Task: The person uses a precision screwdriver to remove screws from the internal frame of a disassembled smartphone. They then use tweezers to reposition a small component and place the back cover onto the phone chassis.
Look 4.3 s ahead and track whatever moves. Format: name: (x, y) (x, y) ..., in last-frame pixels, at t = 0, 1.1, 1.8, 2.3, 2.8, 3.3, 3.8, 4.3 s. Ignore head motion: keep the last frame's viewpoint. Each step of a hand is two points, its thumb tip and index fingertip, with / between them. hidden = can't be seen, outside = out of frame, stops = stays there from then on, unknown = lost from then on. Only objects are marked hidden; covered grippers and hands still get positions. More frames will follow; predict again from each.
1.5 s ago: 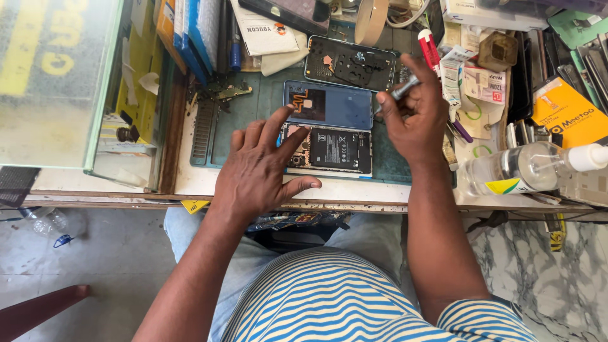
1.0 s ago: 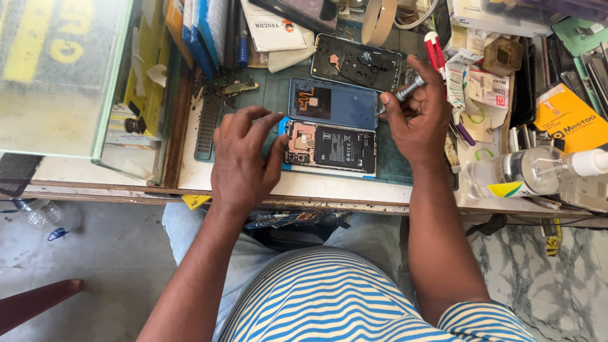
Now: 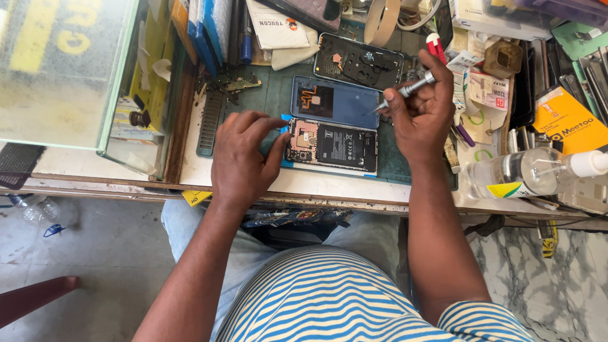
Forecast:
silver precision screwdriver: (406, 91) (333, 118) (337, 97) (329, 100) (320, 99) (323, 97) stops
left hand: (284, 136)/(280, 125) (288, 144)/(287, 138) (291, 144)/(283, 134) (292, 146)/(285, 140) stops
right hand: (386, 89)/(421, 55) (314, 130)/(341, 95) (322, 104)/(341, 72) (313, 107)/(324, 76) (310, 110)/(308, 64) (305, 112)/(312, 70) (306, 108)/(315, 67) (310, 112)/(319, 68)

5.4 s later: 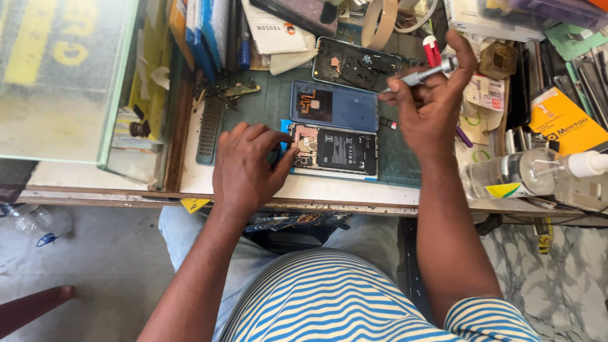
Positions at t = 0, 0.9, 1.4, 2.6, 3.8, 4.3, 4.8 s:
silver precision screwdriver: (418, 77) (384, 98) (329, 119) (323, 116) (371, 106) (369, 119) (331, 144)
left hand: (294, 149)/(285, 142) (290, 148)/(284, 140) (289, 150)/(282, 140) (278, 143)/(274, 138) (260, 133)/(265, 127) (280, 153)/(279, 146) (280, 151)/(277, 145)
right hand: (392, 77)/(444, 38) (363, 104)/(399, 64) (312, 132)/(341, 88) (310, 128)/(336, 88) (353, 112)/(389, 79) (348, 129)/(382, 96) (319, 156)/(338, 117)

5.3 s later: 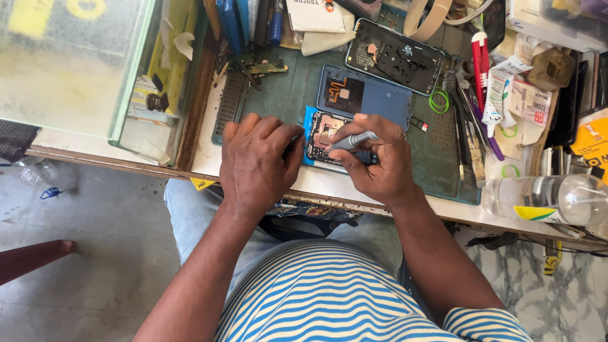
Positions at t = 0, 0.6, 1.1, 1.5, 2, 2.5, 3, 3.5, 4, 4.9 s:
silver precision screwdriver: (350, 142) (332, 138) (338, 141) (338, 147) (340, 145) (337, 140) (337, 142) (460, 101) (448, 108) hidden
right hand: (333, 153)/(359, 115) (322, 155)/(329, 116) (326, 158)/(335, 116) (320, 156)/(326, 122) (318, 161)/(325, 121) (322, 157)/(332, 121) (323, 157)/(331, 121) (440, 106)/(495, 65) (438, 123)/(464, 89) (386, 83)/(394, 77)

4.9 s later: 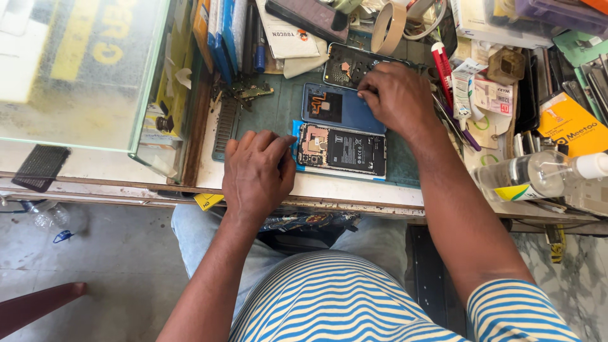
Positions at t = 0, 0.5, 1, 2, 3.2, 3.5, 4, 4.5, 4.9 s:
blue phone back cover: (344, 108) (344, 108) (344, 108) (344, 108) (347, 108) (348, 107) (348, 101) (345, 104) (369, 100)
right hand: (361, 98)/(367, 92) (364, 98)/(369, 92) (363, 98)/(367, 92) (364, 98)/(372, 92) (365, 101)/(366, 84) (363, 104)/(360, 87) (361, 105)/(365, 92) (364, 109)/(368, 100) (385, 106)/(392, 96)

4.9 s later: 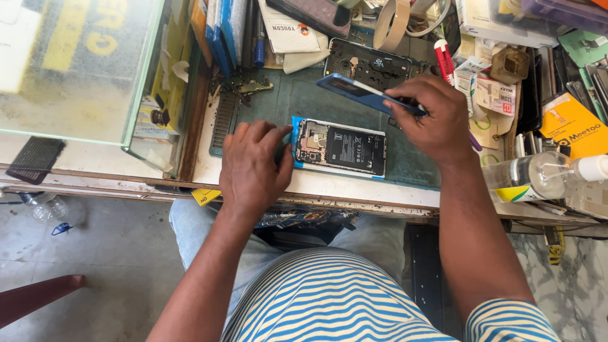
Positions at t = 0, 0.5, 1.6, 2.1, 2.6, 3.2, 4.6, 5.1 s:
blue phone back cover: (371, 97) (390, 101) (350, 131) (341, 143) (338, 148) (340, 151) (343, 141) (342, 140)
left hand: (286, 146)/(287, 129) (286, 111)/(295, 114) (288, 157)/(286, 145) (310, 197)/(310, 170) (320, 204)/(312, 167) (294, 150)/(307, 133) (302, 143)/(303, 125) (301, 143)/(302, 126)
right hand: (386, 103)/(394, 94) (409, 110)/(417, 99) (377, 139)/(379, 133) (364, 155)/(363, 151) (355, 165)/(355, 159) (353, 171)/(358, 159) (320, 160)/(322, 154) (321, 163)/(316, 156)

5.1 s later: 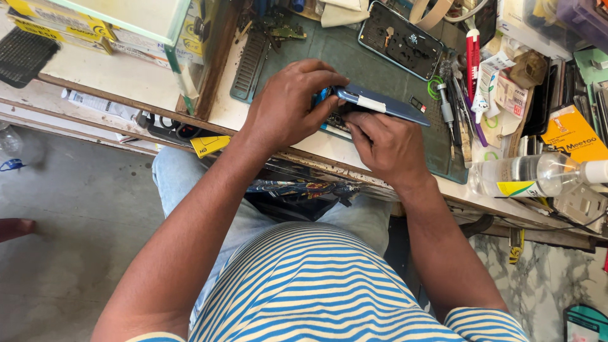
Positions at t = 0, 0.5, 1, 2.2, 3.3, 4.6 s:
blue phone back cover: (381, 105) (380, 105) (381, 106) (374, 106) (368, 112) (375, 119)
left hand: (337, 100)/(341, 82) (337, 101)/(341, 81) (334, 103)/(340, 84) (326, 112)/(336, 88) (308, 114)/(343, 52) (336, 136)/(378, 82)
right hand: (351, 126)/(348, 118) (355, 131)/(348, 120) (351, 141)/(348, 130) (377, 141)/(388, 99) (374, 149)/(379, 96) (354, 164)/(359, 140)

